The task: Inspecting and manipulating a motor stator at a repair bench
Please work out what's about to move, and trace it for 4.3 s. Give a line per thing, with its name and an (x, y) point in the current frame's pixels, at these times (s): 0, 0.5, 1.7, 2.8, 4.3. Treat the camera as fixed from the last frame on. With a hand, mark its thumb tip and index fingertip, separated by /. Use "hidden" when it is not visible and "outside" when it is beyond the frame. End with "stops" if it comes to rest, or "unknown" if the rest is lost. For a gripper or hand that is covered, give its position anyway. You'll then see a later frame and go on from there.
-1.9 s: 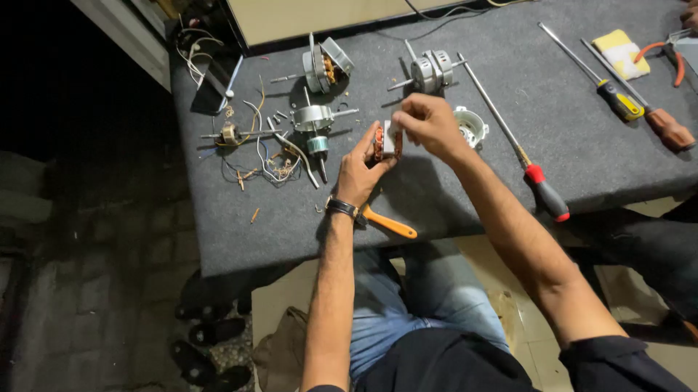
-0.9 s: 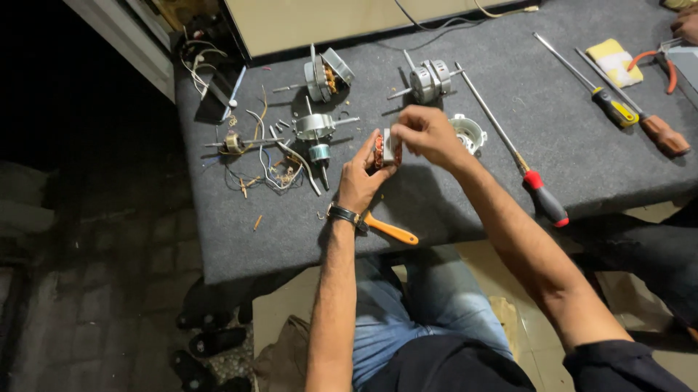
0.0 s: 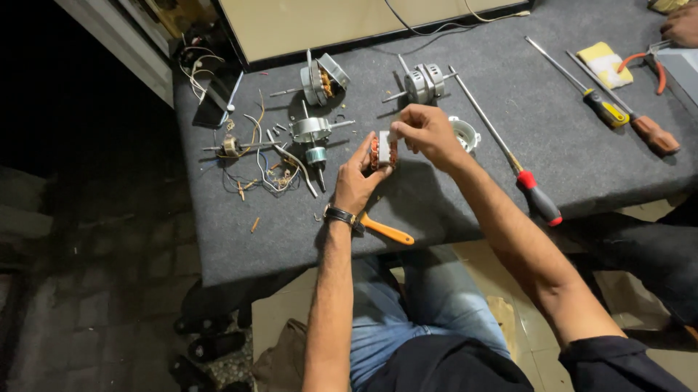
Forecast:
small grey sandpaper piece: (392, 137) (396, 132) (389, 143) (390, 138) (384, 150)
right hand: (393, 125)/(396, 129) (397, 123)/(404, 127) (387, 133)/(394, 137) (389, 128)/(397, 132) (383, 143)/(391, 147)

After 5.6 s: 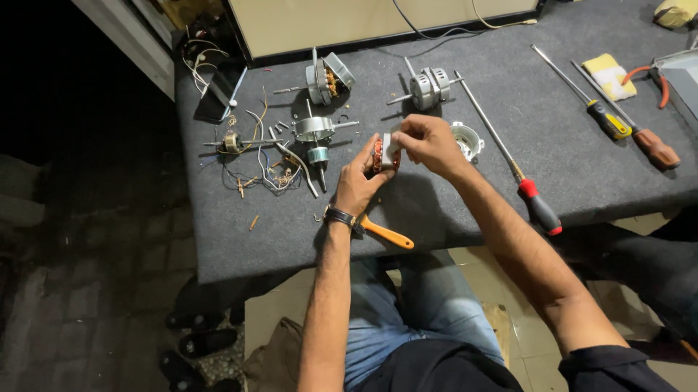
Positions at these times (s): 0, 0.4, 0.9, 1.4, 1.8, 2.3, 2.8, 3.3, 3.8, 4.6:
copper-wound motor stator: (386, 152) (386, 152) (387, 151) (387, 152) (386, 153) (386, 153) (378, 130) (371, 114) stops
small grey sandpaper piece: (393, 147) (411, 164) (419, 182) (419, 180) (418, 182) (418, 182) (419, 172) (378, 89) stops
orange-handled brush: (380, 231) (380, 231) (380, 231) (380, 231) (381, 233) (349, 198) (325, 195) (325, 176) hidden hidden
left hand: (396, 176)/(381, 133) (397, 175)/(380, 132) (393, 160)/(385, 134) (377, 135)/(376, 131) (391, 244)/(377, 212) (405, 178)/(366, 147) (382, 154)/(372, 117) (383, 136)/(361, 96) (386, 131)/(359, 95) (389, 128)/(362, 94)
right hand: (394, 136)/(399, 140) (411, 161)/(420, 166) (420, 179)/(424, 184) (423, 176)/(426, 182) (421, 179)/(424, 183) (422, 178)/(424, 182) (421, 166)/(422, 171) (378, 84)/(379, 82) (378, 86)/(379, 85) (379, 91)/(379, 90)

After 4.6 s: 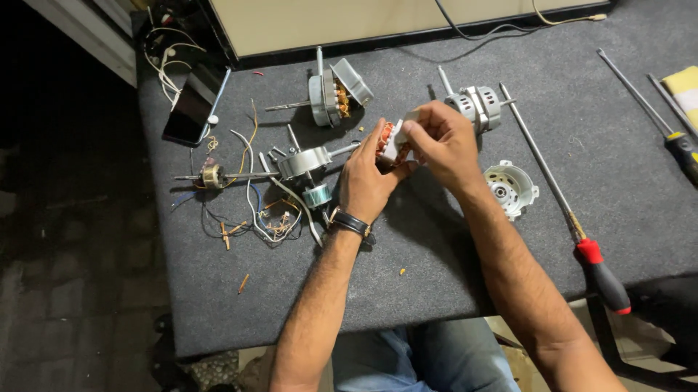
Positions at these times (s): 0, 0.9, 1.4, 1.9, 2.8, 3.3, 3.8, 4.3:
right hand: (408, 124)/(408, 122) (401, 129)/(403, 130) (402, 126)/(402, 126) (400, 126)/(403, 127) (396, 135)/(398, 136) (397, 133)/(399, 134) (392, 138)/(398, 141) (403, 128)/(404, 130)

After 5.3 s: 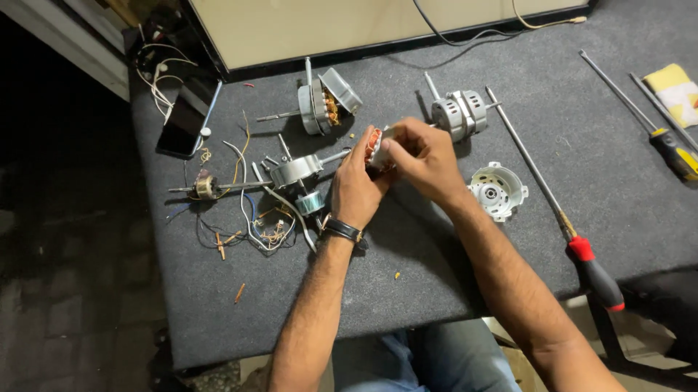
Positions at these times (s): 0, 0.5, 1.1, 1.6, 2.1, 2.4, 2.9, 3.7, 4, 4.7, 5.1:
right hand: (379, 140)/(383, 140) (386, 138)/(391, 143) (398, 126)/(400, 130) (397, 126)/(398, 128) (395, 129)/(396, 130) (395, 129)/(396, 130) (395, 127)/(396, 128) (392, 132)/(396, 137) (384, 143)/(389, 145) (395, 129)/(397, 129) (386, 135)/(388, 136)

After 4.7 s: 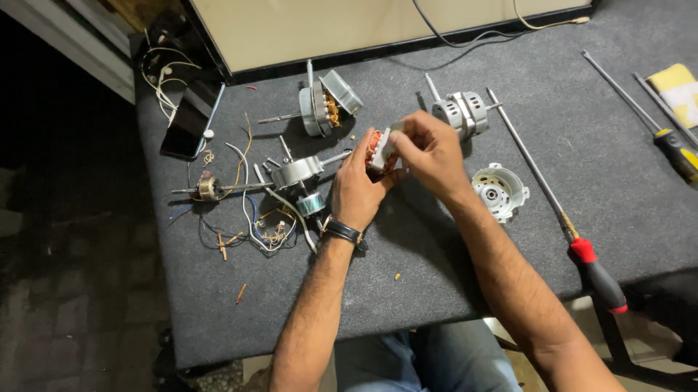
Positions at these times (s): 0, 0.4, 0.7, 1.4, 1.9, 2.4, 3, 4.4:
small grey sandpaper piece: (393, 133) (387, 140) (392, 132) (382, 152) (422, 115) (415, 121) (403, 132) (401, 130)
left hand: (405, 173)/(372, 129) (403, 173)/(371, 128) (404, 175)/(372, 128) (395, 179)/(371, 132) (396, 162)/(380, 130) (384, 151)/(385, 131) (374, 147)/(382, 130) (371, 145)/(377, 130)
right hand: (395, 131)/(397, 131) (387, 137)/(389, 138) (394, 131)/(395, 134) (374, 151)/(379, 153) (426, 106)/(428, 112) (417, 113)/(419, 117) (405, 123)/(406, 125) (403, 124)/(404, 126)

